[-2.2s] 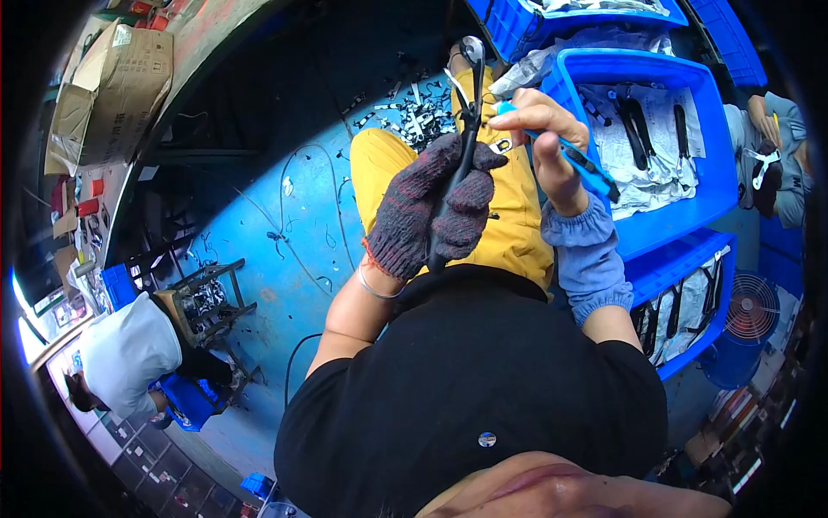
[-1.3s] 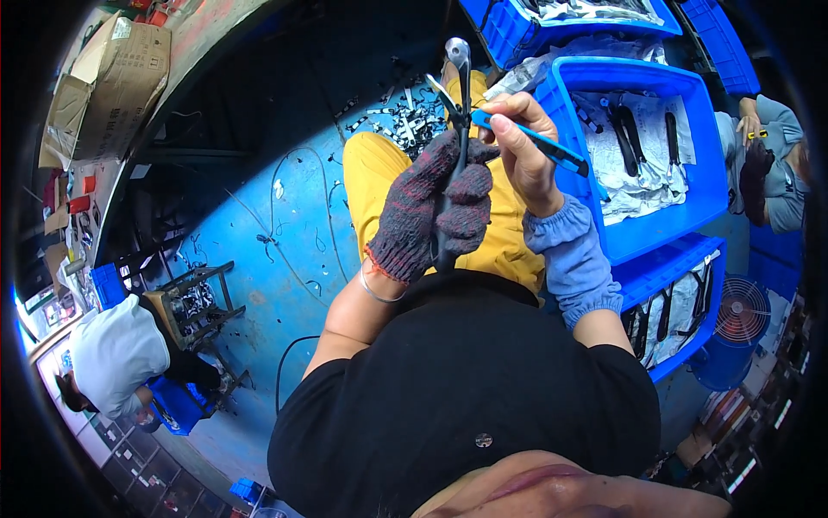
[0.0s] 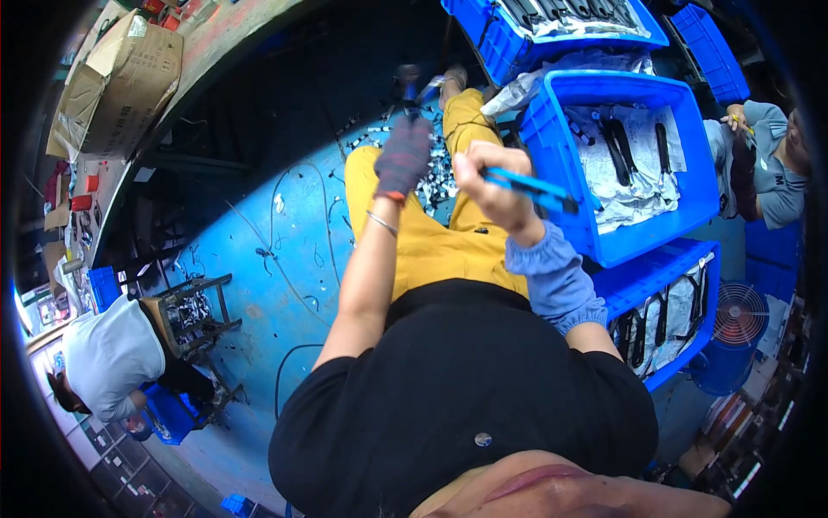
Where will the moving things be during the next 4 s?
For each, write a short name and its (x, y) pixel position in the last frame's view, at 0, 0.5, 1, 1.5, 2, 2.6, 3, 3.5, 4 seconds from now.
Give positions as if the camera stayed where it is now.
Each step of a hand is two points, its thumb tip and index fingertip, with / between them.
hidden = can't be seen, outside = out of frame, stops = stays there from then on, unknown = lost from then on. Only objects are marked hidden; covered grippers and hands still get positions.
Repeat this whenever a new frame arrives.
blue utility knife: (528, 186) (492, 149) (493, 138) (512, 141) (506, 155) (535, 169) (668, 301) (680, 240) (614, 160)
black handle with forked metal bracket: (410, 117) (435, 133) (435, 159) (445, 144) (409, 156) (491, 171) (671, 268) hidden hidden
left hand: (428, 125)/(421, 126) (432, 135)/(439, 131) (444, 161)/(435, 120) (454, 158)/(420, 114) (355, 135)/(428, 125) (449, 146)/(497, 154) (505, 137)/(525, 153) (511, 132)/(533, 152) (440, 135)/(465, 141)
right hand: (457, 155)/(468, 172) (454, 124)/(461, 103) (453, 136)/(455, 119) (472, 132)/(484, 117) (476, 134)/(481, 110) (525, 184)/(511, 167) (661, 288)/(677, 279) (673, 228)/(672, 230) (612, 171)/(619, 158)

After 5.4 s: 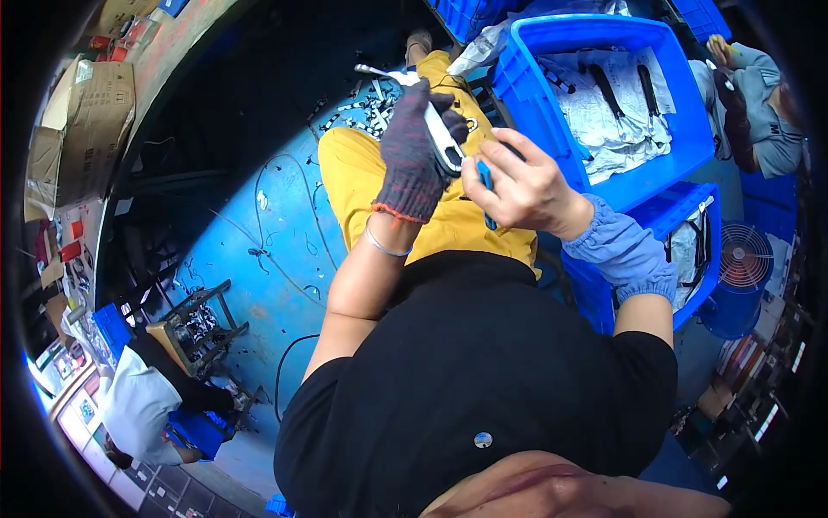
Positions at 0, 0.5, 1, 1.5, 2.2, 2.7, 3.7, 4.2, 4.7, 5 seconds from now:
blue utility knife: (486, 188) (684, 61) (540, 113) (524, 121) (514, 91) (514, 84) (509, 59) (516, 93) (495, 191) (519, 125)
black handle with forked metal bracket: (431, 119) (444, 148) (416, 112) (435, 122) (443, 114) (444, 111) (428, 114) (427, 113) (359, 99) (443, 129)
left hand: (417, 82)/(443, 93) (423, 123)/(465, 130) (437, 124)/(420, 105) (464, 143)/(434, 98) (465, 146)/(445, 105) (468, 142)/(445, 97) (409, 103)/(433, 101) (406, 101)/(433, 99) (330, 74)/(363, 60) (429, 108)/(438, 88)
right hand: (485, 175)/(476, 165) (666, 13)/(654, 5) (485, 96)/(471, 85) (466, 128)/(468, 96) (493, 98)/(476, 83) (489, 90)/(475, 82) (476, 58)/(466, 49) (478, 70)/(450, 61) (455, 181)/(438, 170) (483, 110)/(482, 82)

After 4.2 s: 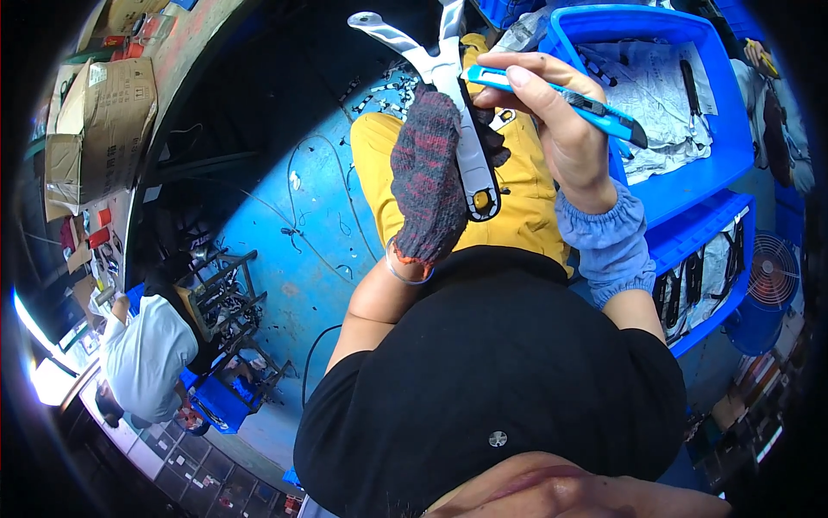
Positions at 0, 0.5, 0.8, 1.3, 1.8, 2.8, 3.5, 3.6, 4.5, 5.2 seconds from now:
blue utility knife: (559, 102) (531, 204) (561, 140) (583, 135) (542, 122) (531, 237) (541, 193) (556, 165) (579, 156) (553, 181)
black handle with forked metal bracket: (461, 119) (386, 100) (479, 140) (486, 145) (467, 116) (461, 137) (488, 164) (486, 171) (411, 179) (455, 180)
left hand: (438, 106)/(467, 100) (352, 75)/(390, 56) (463, 120)/(472, 89) (489, 162)/(507, 123) (468, 107)/(455, 71) (464, 122)/(487, 111) (508, 189)/(502, 130) (509, 187)/(509, 135) (391, 184)/(421, 169) (415, 171)/(480, 194)
right hand: (517, 75)/(485, 62) (489, 192)/(472, 178) (522, 120)/(521, 90) (545, 116)/(540, 91) (503, 103)/(499, 83) (499, 223)/(486, 216) (498, 212)/(518, 196) (515, 186)/(533, 164) (542, 138)/(536, 118) (464, 145)/(470, 159)

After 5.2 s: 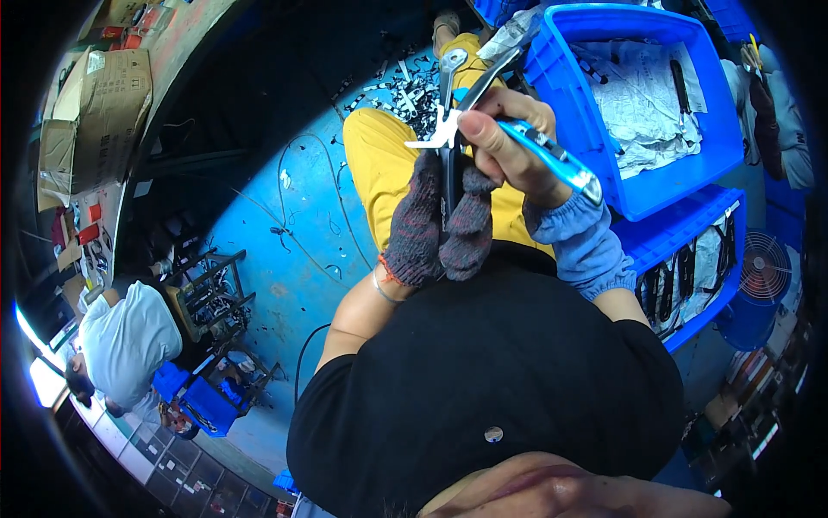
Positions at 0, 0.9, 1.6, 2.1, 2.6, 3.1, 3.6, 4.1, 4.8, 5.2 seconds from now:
blue utility knife: (550, 158) (461, 135) (472, 91) (496, 92) (560, 91) (526, 78) (543, 78) (486, 106) (496, 93) (499, 85)
black handle with forked metal bracket: (452, 162) (231, 136) (425, 94) (451, 102) (452, 105) (439, 113) (432, 115) (438, 93) (394, 98) (434, 104)
left hand: (411, 154)/(477, 175) (220, 142)/(272, 107) (443, 101)/(427, 88) (453, 88)/(463, 94) (425, 98)/(472, 109) (412, 105)/(458, 114) (410, 90)/(462, 91) (455, 96)/(436, 81) (413, 96)/(416, 87) (455, 117)/(432, 103)
right hand: (463, 121)/(467, 138) (425, 113)/(417, 114) (425, 60)/(458, 71) (458, 59)/(475, 71) (493, 54)/(479, 48) (483, 63)/(470, 54) (508, 51)/(482, 45) (439, 73)/(450, 71) (447, 78)/(448, 64) (448, 91)/(444, 88)

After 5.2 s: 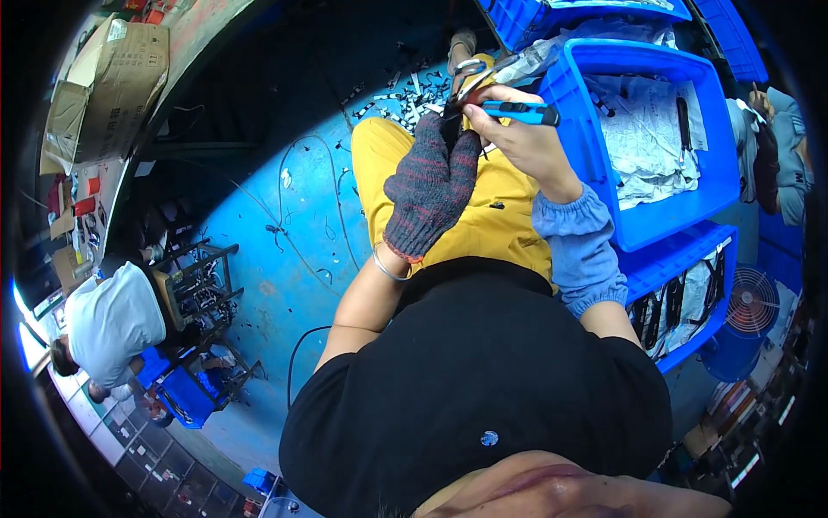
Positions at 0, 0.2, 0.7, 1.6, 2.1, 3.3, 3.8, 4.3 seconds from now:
blue utility knife: (517, 113) (519, 122) (458, 70) (502, 73) (481, 34) (701, 316) (707, 294) (673, 121)
black handle with forked metal bracket: (453, 123) (453, 137) (453, 149) (438, 140) (487, 146) (700, 295) (700, 283) hidden
left hand: (471, 138)/(451, 121) (474, 143)/(470, 140) (435, 146)/(479, 151) (409, 151)/(467, 158) (465, 148)/(513, 153) (562, 199)/(572, 174) (564, 192)/(568, 170) (551, 196)/(554, 166)
right hand: (469, 112)/(465, 109) (471, 109)/(468, 102) (431, 56)/(437, 50) (447, 73)/(442, 58) (441, 34)/(447, 24) (695, 297)/(711, 298) (705, 282)/(712, 279) (673, 122)/(672, 122)

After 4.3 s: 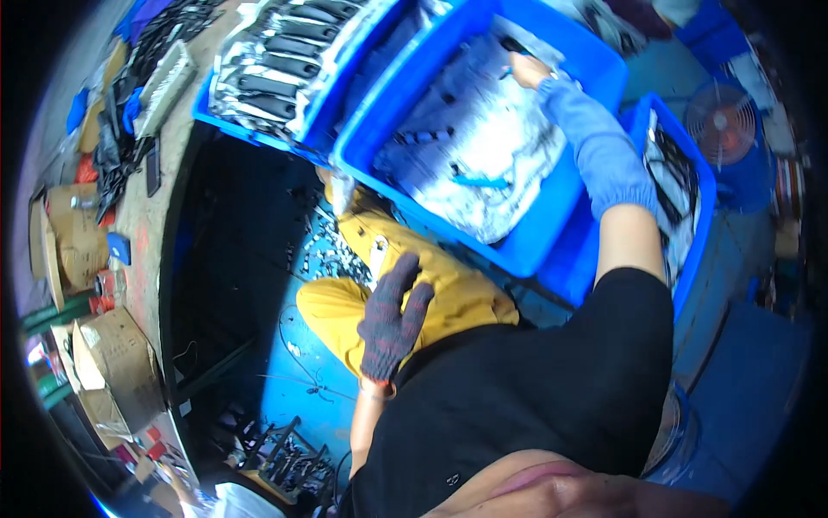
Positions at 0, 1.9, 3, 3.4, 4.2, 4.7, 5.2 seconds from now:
blue utility knife: (514, 67) (338, 197) (347, 317) (332, 299) (339, 268) (337, 306) (342, 307)
black handle with forked metal bracket: (516, 49) (353, 314) (314, 338) (315, 330) (313, 345) (301, 353) (306, 350)
left hand: (426, 290)/(411, 262) (324, 309)/(361, 287) (339, 338)/(304, 319) (341, 329)/(305, 318) (334, 339)/(301, 332) (271, 353)/(301, 316) (280, 350)/(308, 315)
right hand: (513, 69)/(515, 68) (298, 190)/(283, 199) (324, 341)/(313, 320) (319, 321)/(313, 304) (323, 287)/(318, 279) (306, 331)/(295, 312) (310, 331)/(300, 312)

